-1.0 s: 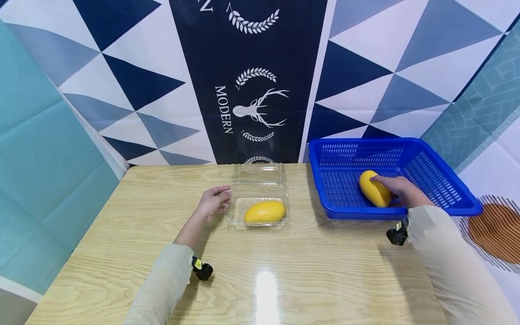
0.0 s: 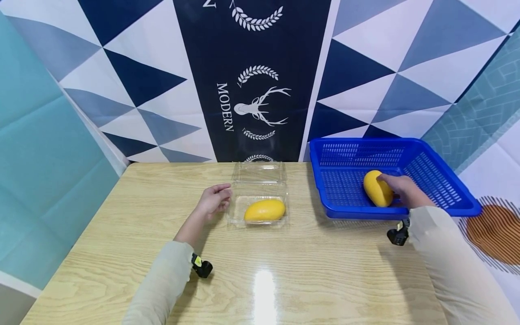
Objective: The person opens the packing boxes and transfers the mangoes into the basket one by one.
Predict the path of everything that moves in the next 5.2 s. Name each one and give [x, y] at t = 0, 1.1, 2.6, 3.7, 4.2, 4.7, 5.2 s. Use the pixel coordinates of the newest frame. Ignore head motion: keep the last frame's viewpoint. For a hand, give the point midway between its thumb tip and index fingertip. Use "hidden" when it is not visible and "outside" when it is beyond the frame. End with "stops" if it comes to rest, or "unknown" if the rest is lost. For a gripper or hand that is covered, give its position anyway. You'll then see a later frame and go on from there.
yellow mango: hidden [371, 189] [346, 174] stops

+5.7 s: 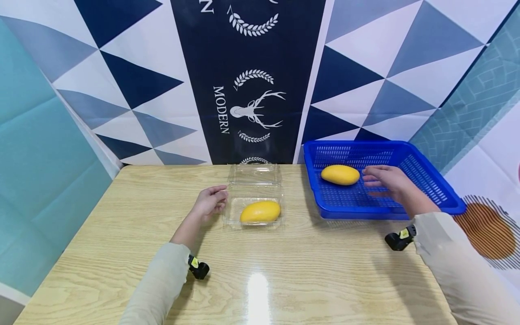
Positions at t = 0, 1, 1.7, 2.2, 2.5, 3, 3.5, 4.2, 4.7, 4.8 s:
right hand: [374, 167] [367, 165] [357, 165] [351, 165] [348, 165] [343, 165] [337, 165] [328, 167] [321, 167] [319, 167]

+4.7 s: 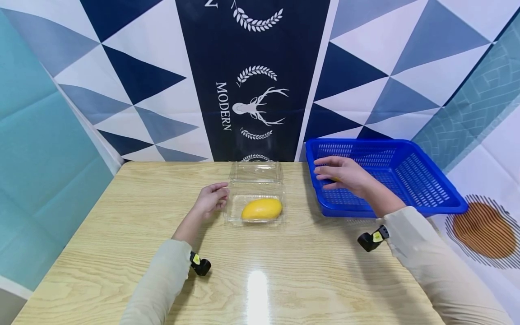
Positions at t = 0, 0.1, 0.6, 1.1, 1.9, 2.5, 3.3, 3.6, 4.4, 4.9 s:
right hand: [323, 165] [322, 165] [313, 170] [306, 174] [299, 176] [291, 180] [279, 186] [277, 188] [271, 192] [268, 194]

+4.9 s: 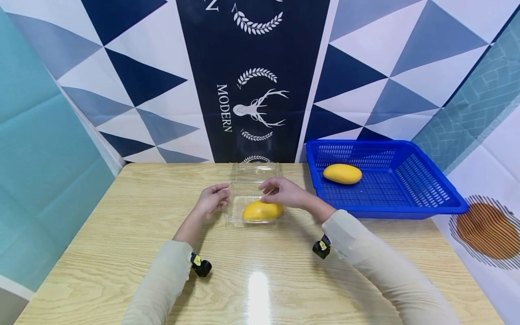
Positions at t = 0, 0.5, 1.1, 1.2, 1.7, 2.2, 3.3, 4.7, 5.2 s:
yellow mango: [263, 211] [263, 211] [263, 211] [263, 211] [262, 211] [261, 210] [259, 209] [258, 204] [259, 201]
right hand: [269, 195] [266, 199] [265, 204] [265, 204] [264, 209] [263, 210] [259, 209] [258, 203] [259, 200]

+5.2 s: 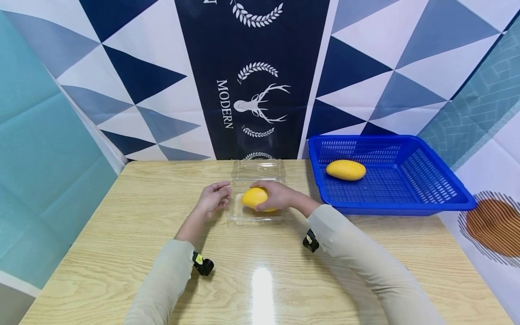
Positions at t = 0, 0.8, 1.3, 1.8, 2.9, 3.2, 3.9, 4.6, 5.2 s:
yellow mango: [260, 199] [261, 196] [262, 195] [262, 194] [263, 194] [264, 193] [265, 191] [270, 189] [273, 187]
right hand: [261, 198] [262, 195] [264, 194] [264, 193] [265, 193] [266, 191] [267, 191] [272, 188] [274, 185]

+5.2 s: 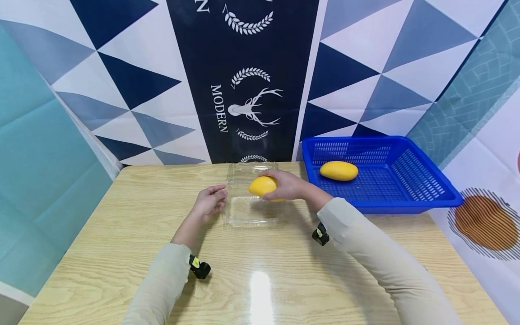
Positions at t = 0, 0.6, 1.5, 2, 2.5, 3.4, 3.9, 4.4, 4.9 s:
yellow mango: [267, 188] [273, 184] [282, 179] [289, 175] [296, 173] [310, 171] [317, 170] [321, 170] [325, 170]
right hand: [268, 186] [274, 183] [284, 177] [290, 174] [299, 170] [312, 169] [319, 169] unknown

